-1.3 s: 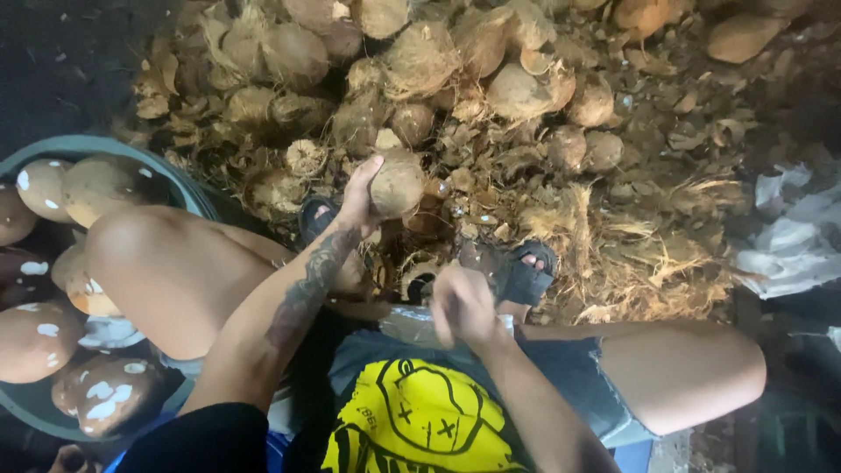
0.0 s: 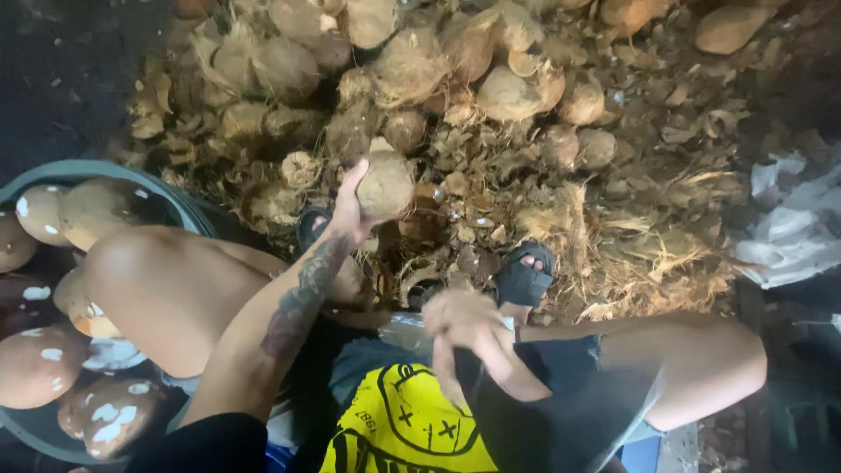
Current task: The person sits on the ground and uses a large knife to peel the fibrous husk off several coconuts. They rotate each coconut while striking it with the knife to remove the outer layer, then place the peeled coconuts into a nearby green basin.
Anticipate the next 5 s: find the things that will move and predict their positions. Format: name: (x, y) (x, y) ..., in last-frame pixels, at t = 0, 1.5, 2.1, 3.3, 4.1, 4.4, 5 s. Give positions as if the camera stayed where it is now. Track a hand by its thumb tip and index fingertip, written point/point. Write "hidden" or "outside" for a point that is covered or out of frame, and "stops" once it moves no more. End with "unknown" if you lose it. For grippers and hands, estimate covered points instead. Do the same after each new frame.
brown coconut: (385, 185) (389, 209) (390, 200) (387, 200) (386, 188) (386, 199) (396, 191)
large curved knife: (545, 407) (436, 259) (449, 255) (424, 240) (452, 242) (457, 293) (533, 250)
left hand: (365, 159)/(385, 163) (377, 165)/(396, 180) (379, 168)/(393, 178) (377, 168)/(396, 179) (369, 161)/(394, 171) (375, 166)/(387, 184) (378, 193)/(385, 164)
right hand: (406, 275)/(412, 281) (432, 296)/(434, 308) (433, 306)/(438, 306) (432, 294)/(438, 286) (443, 298)/(443, 305) (438, 307)/(440, 314) (457, 371)/(469, 370)

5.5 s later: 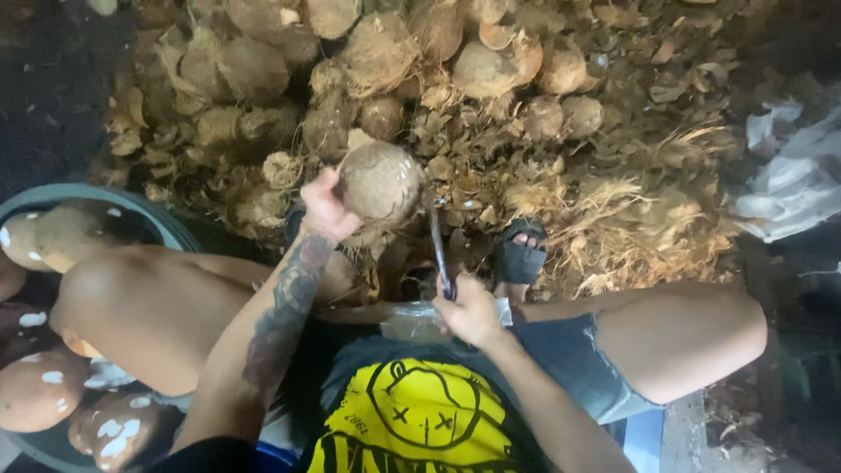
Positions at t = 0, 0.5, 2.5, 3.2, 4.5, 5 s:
brown coconut: (378, 184) (376, 182) (366, 175) (379, 213) (380, 200) (370, 186)
large curved knife: (438, 246) (416, 240) (402, 224) (558, 207) (543, 272) (470, 212)
left hand: (343, 165)/(367, 143) (358, 164)/(361, 150) (344, 163)/(349, 142) (360, 179)/(378, 178) (357, 172)/(391, 180) (345, 155)/(363, 154)
right hand: (437, 302)/(437, 305) (415, 289)/(416, 295) (422, 269)/(424, 292) (477, 291)/(485, 286) (435, 381)/(446, 366) (440, 287)/(442, 289)

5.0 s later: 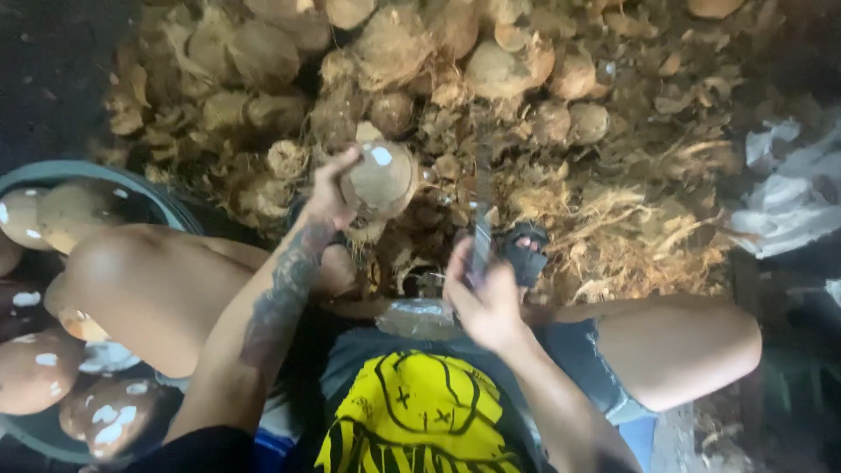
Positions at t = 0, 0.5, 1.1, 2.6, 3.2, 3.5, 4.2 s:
large curved knife: (482, 210) (447, 225) (451, 243) (430, 240) (444, 255) (585, 271) (576, 185)
left hand: (357, 148)/(373, 148) (362, 154)/(380, 157) (365, 165)/(377, 157) (347, 149)/(375, 155) (335, 146)/(368, 149) (347, 144)/(375, 156) (338, 144)/(371, 149)
right hand: (449, 283)/(451, 286) (444, 282)/(446, 290) (438, 294)/(441, 300) (421, 290)/(424, 286) (428, 289)/(432, 301) (456, 291)/(463, 297) (449, 306)/(460, 296)

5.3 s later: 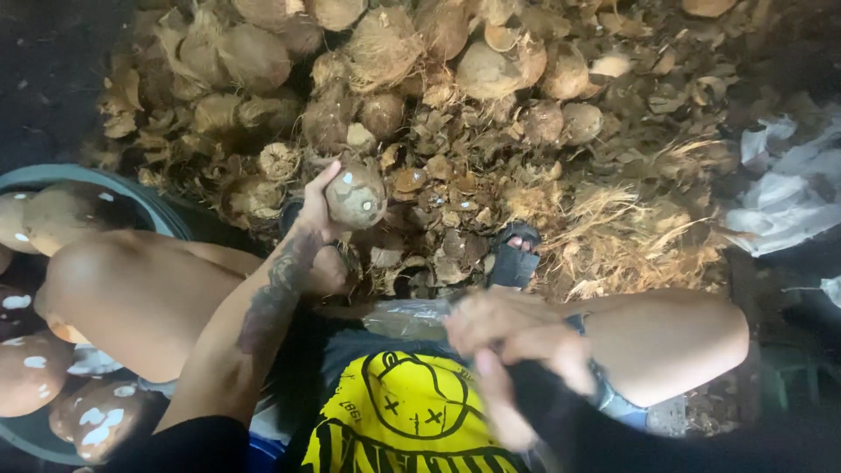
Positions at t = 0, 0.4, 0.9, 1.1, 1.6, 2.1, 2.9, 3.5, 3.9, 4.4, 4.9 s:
brown coconut: (356, 196) (357, 186) (366, 187) (371, 190) (369, 175) (376, 180) (388, 200) (371, 205) (371, 195) (363, 188) (383, 195)
large curved knife: (565, 420) (425, 223) (420, 242) (506, 204) (458, 214) (424, 225) (469, 254) (547, 375) (421, 249) (435, 245) (419, 247)
left hand: (339, 160)/(369, 176) (335, 155)/(359, 161) (331, 136)/(359, 139) (349, 157)/(369, 164) (336, 146)/(360, 148) (361, 155)/(377, 163) (385, 171)/(391, 169) (362, 164)/(380, 174) (346, 153)/(371, 159) (330, 142)/(369, 144) (372, 171)/(379, 155)
right hand: (441, 289)/(452, 301) (410, 304)/(416, 304) (418, 294)/(421, 301) (435, 296)/(434, 305) (431, 284)/(433, 295) (413, 298)/(416, 304) (429, 311)/(429, 314) (451, 341)/(455, 337) (409, 321)/(408, 327) (432, 295)/(431, 306) (417, 297)/(426, 294)

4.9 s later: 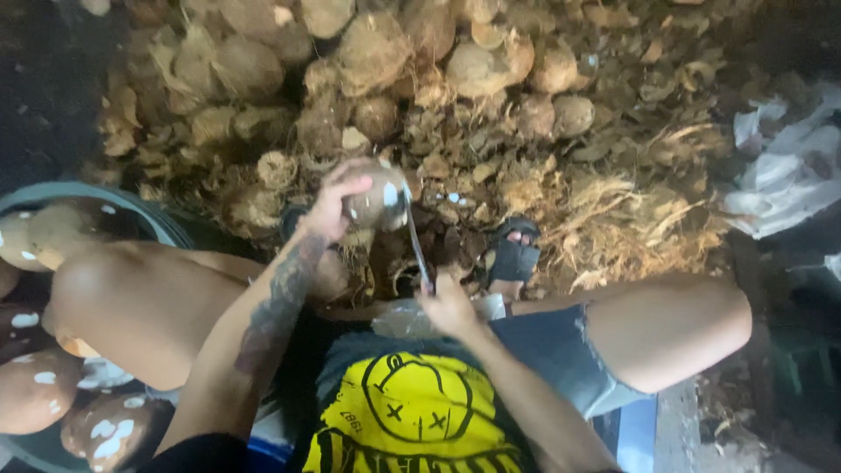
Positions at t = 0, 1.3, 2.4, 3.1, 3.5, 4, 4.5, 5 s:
brown coconut: (377, 193) (368, 199) (361, 191) (347, 170) (360, 186) (376, 178) (376, 186) (378, 176)
large curved knife: (417, 243) (425, 229) (417, 244) (449, 214) (397, 232) (497, 230) (433, 237) (438, 233)
left hand: (365, 170)/(370, 155) (343, 165)/(366, 169) (334, 150)/(367, 146) (291, 141)/(340, 129) (336, 156)/(355, 161) (334, 126)/(368, 128) (361, 150)/(377, 157) (324, 127)/(370, 130)
right hand: (418, 292)/(427, 289) (420, 291)/(427, 292) (422, 279)/(425, 293) (434, 273)/(432, 282) (395, 278)/(400, 276) (437, 299)/(432, 296) (429, 280)/(429, 280) (434, 270)/(436, 273)

